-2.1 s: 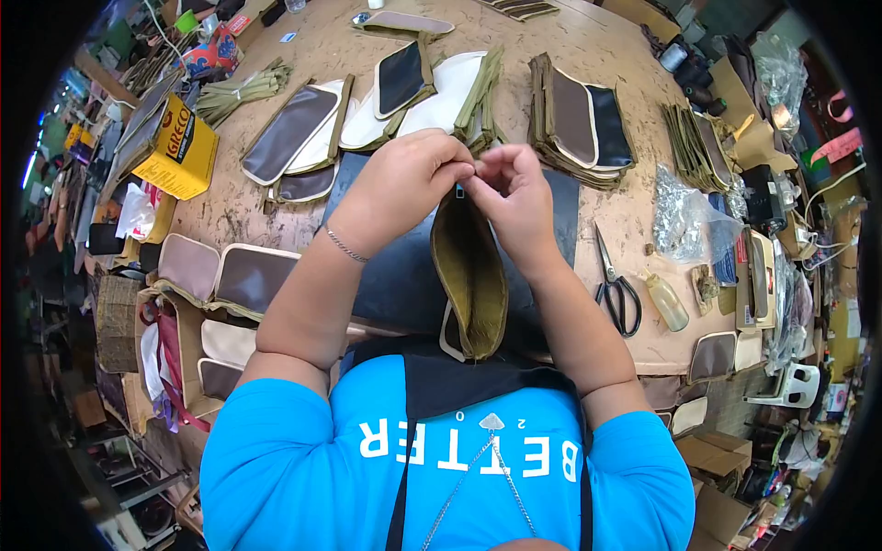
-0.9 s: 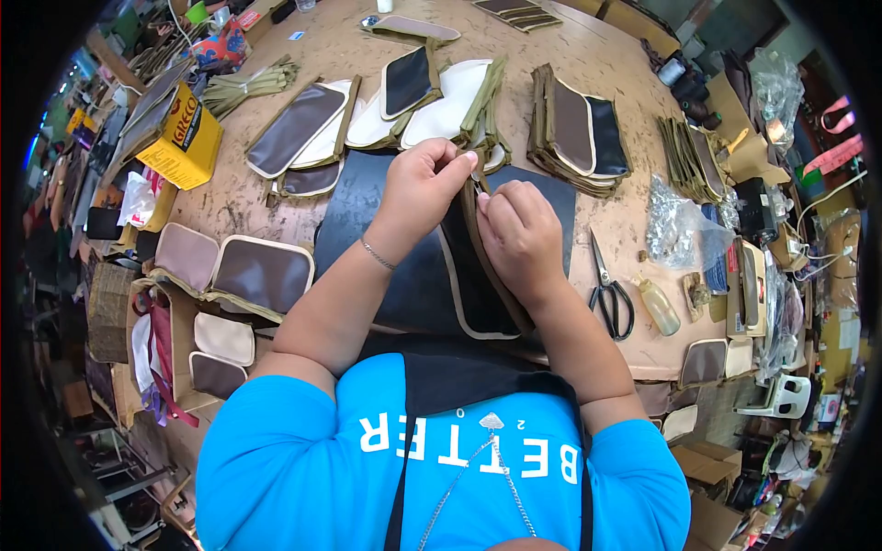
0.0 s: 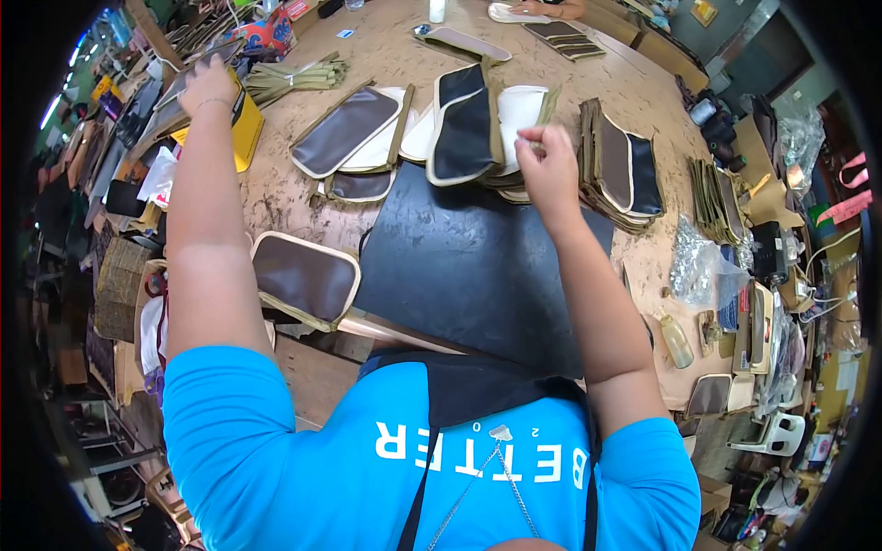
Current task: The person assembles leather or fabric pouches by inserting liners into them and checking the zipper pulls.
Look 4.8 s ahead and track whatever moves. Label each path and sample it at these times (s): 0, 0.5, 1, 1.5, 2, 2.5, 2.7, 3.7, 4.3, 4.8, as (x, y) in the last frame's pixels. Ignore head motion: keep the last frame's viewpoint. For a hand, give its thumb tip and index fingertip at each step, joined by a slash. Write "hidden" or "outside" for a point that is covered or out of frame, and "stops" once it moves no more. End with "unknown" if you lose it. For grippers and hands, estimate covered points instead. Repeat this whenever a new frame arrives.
bunch of brown and black pouches: (186, 91) (203, 32) (599, 144) (668, 135) (664, 148) (676, 140) (671, 152) (649, 174) stops
bunch of beige and brown pouches: hidden hidden hidden hidden (169, 73) (232, 14) (313, 56) (515, 211) (564, 176) (634, 111)
left hand: (222, 67)/(213, 61) (166, 4)/outside (395, 85)/(421, 33) (215, 65)/(198, 56) (147, 82)/(144, 96) (160, 12)/(166, 14) (217, 14)/(226, 9) (471, 142)/(496, 140) (584, 174)/(575, 149) (644, 92)/(617, 69)
right hand: (520, 143)/(525, 137) (486, 196)/(481, 191) (599, 157)/(604, 127) (677, 146)/(681, 131) (681, 163)/(692, 146) (701, 171)/(707, 158) (704, 185)/(707, 169) (602, 190)/(611, 167) (605, 219)/(605, 165) (659, 170)/(660, 160)

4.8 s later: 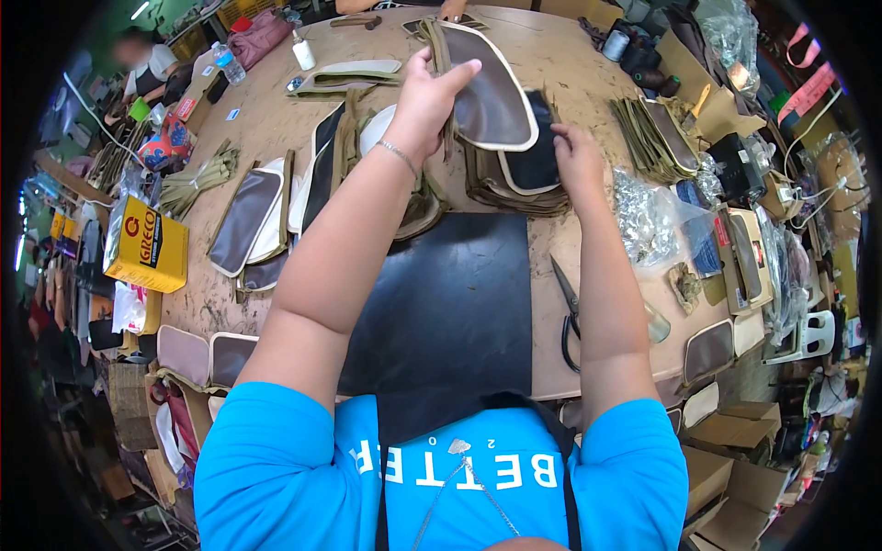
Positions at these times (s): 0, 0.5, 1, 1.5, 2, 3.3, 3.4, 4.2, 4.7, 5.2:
bunch of beige and brown pouches: (482, 91) (508, 136) (501, 139) stops
cream and dark brown pouch: hidden hidden hidden hidden hidden (796, 150) (709, 168) (553, 126) (565, 119) (542, 141)
left hand: (478, 66)/(449, 52) (497, 128)/(467, 108) (474, 292)/(479, 268) (457, 324)/(466, 317) stops
right hand: (557, 137)/(555, 125) (574, 143)/(582, 128) unknown

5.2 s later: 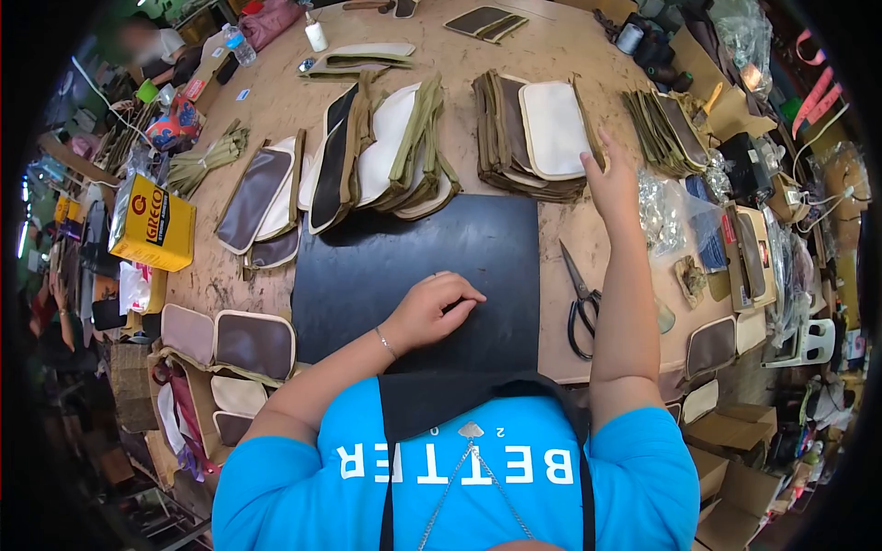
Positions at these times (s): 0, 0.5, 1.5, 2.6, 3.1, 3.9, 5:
grey-brown and white zipper pouch: (252, 197) (252, 197) (456, 310) (414, 295) (442, 296) (443, 305) (426, 304)
metal zipper slider: hidden hidden hidden hidden (560, 223) (411, 217) (394, 213)
left hand: (469, 305)/(477, 302) (357, 216)/(326, 164) (437, 357)/(435, 315) (408, 216)/(428, 209) (442, 215)/(445, 202) (402, 214)/(392, 187) (380, 213)/(381, 198)
right hand: (586, 155)/(602, 134) (548, 272)/(550, 249) (447, 305)/(453, 252) (652, 233)/(654, 227) (569, 234)/(565, 214) (422, 209)/(416, 195) (400, 214)/(403, 216)

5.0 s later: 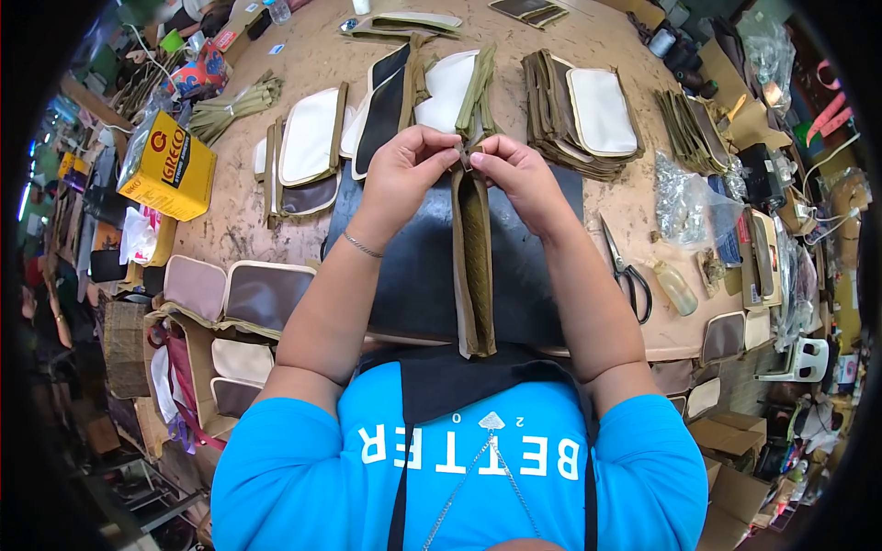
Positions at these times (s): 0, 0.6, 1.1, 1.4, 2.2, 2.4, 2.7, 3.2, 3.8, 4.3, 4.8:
grey-brown and white zipper pouch: (473, 262) (469, 264) (468, 260) (470, 258) (469, 260) (461, 261) (445, 266) (436, 272) (458, 281) (470, 286) (491, 271)
metal zipper slider: (466, 157) (459, 158) (467, 150) (470, 149) (469, 163) (467, 167) (459, 174) hidden hidden hidden hidden
left hand: (453, 154)/(455, 140) (450, 157)/(453, 147) (456, 150)/(446, 138) (462, 152)/(440, 145) (459, 151)/(428, 157) (458, 154)/(424, 160) (457, 150)/(450, 150) (450, 150)/(449, 148) (485, 147)/(485, 147) (521, 159)/(521, 159) (509, 166)/(506, 163)
right hand: (473, 158)/(474, 161) (468, 159)/(475, 158) (475, 152)/(478, 135) (478, 152)/(475, 136) (480, 154)/(476, 143) (476, 157)/(473, 151) (461, 158)/(465, 145) (449, 160)/(446, 151) (475, 168)/(473, 154) (510, 184)/(508, 171) (510, 181)/(530, 173)

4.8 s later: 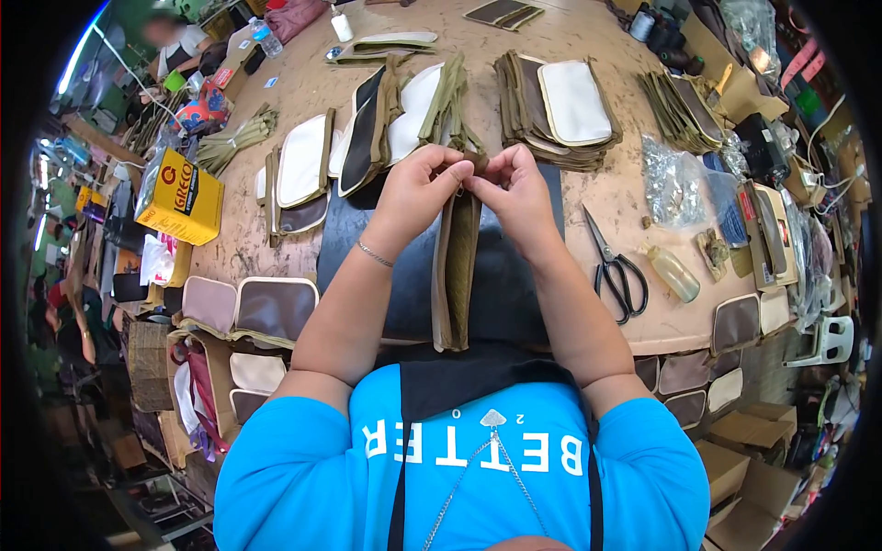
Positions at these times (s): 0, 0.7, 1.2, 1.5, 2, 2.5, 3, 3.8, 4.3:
grey-brown and white zipper pouch: (455, 267) (386, 201) (401, 102) (408, 101) stops
white zipper pouch with olive trim: (303, 160) (303, 160) (298, 146) (372, 147) (496, 272) (472, 265) (453, 262) (479, 264) (488, 256)
metal zipper slider: hidden hidden hidden hidden hidden hidden hidden (511, 191) (457, 154)
left hand: (463, 166)/(463, 164) (353, 124)/(362, 131) (291, 175)/(288, 159) (373, 241)/(381, 205) (473, 164)/(489, 177) (441, 163)/(465, 180) (431, 163)/(435, 147) (451, 170)/(458, 156) (446, 161)/(449, 152)
right hand: (466, 180)/(487, 170) (420, 267)/(423, 262) (440, 104)/(431, 98) (426, 162)/(425, 134) (533, 258)/(526, 237) (665, 207)/(668, 204) (696, 189)/(698, 195) (517, 189)/(512, 185) (472, 151)/(466, 142)

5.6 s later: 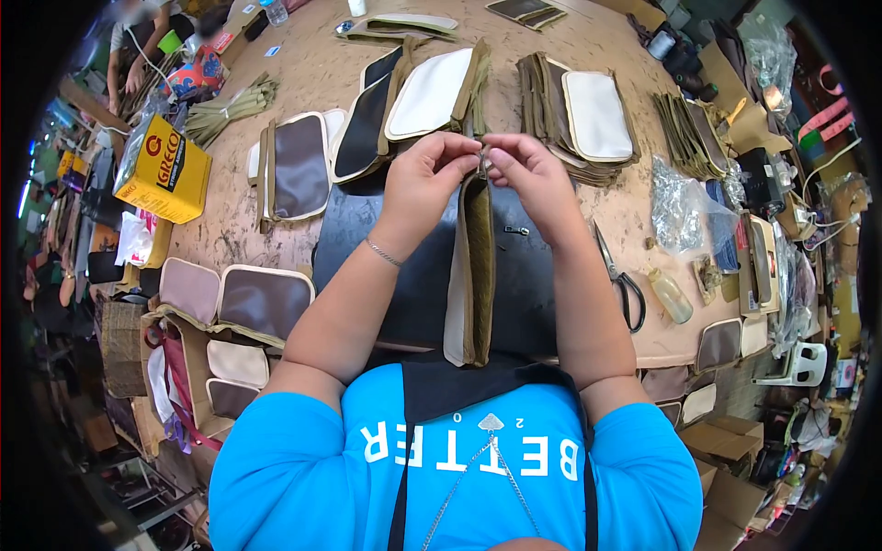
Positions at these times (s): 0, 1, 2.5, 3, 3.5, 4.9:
white zipper pouch with olive trim: (470, 271) (467, 275) (461, 274) (462, 273) (446, 272) (431, 271)
metal zipper slider: (484, 163) (460, 169) (457, 173) (455, 177) (419, 171) (384, 199)
left hand: (471, 162)/(473, 148) (452, 167)/(458, 153) (444, 163)/(429, 164) (438, 187)/(425, 194) (406, 178)/(385, 189) (373, 174)/(371, 169)
right hand: (488, 156)/(482, 148) (466, 173)/(471, 173) (468, 174)/(465, 159) (460, 185)/(455, 172) (428, 177)/(428, 168) (382, 184)/(392, 157)

